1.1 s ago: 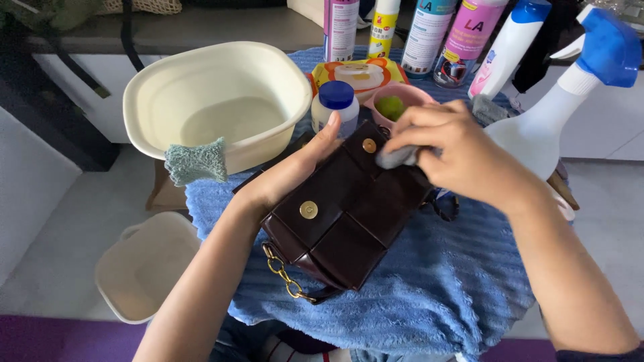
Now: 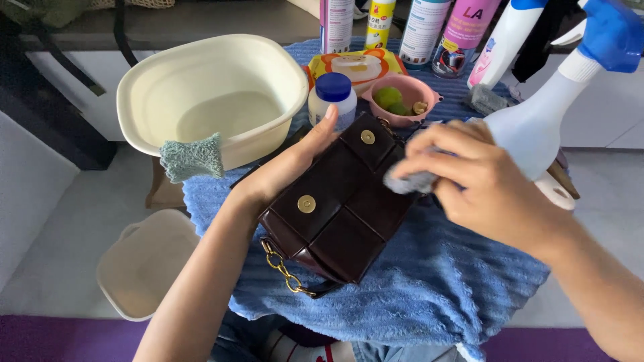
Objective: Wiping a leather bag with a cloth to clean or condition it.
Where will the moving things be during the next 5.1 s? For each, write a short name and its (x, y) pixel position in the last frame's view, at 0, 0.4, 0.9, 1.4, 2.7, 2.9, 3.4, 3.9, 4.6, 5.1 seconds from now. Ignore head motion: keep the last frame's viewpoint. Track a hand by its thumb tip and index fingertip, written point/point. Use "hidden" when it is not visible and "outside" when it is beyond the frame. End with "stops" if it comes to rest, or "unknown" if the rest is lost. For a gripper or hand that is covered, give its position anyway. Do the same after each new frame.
small gray cloth: (409, 180) (386, 173) (416, 142) (406, 183) (343, 182) (328, 182) (421, 265) outside (492, 94) (477, 108)
left hand: (337, 108)/(380, 123) (337, 108)/(383, 138) (337, 108)/(380, 126) (335, 107)/(370, 108) (308, 92)/(379, 148) (310, 94)/(375, 158) (313, 97)/(388, 149) (315, 139)/(348, 159) (310, 140)/(341, 163) (310, 142)/(344, 164)
right hand: (446, 175)/(396, 185) (424, 152)/(379, 163) (428, 141)/(402, 134) (438, 174)/(406, 167) (349, 179)/(336, 175) (360, 168)/(325, 175) (450, 246)/(414, 269) outside (507, 78)/(499, 79) (548, 71)/(553, 66)

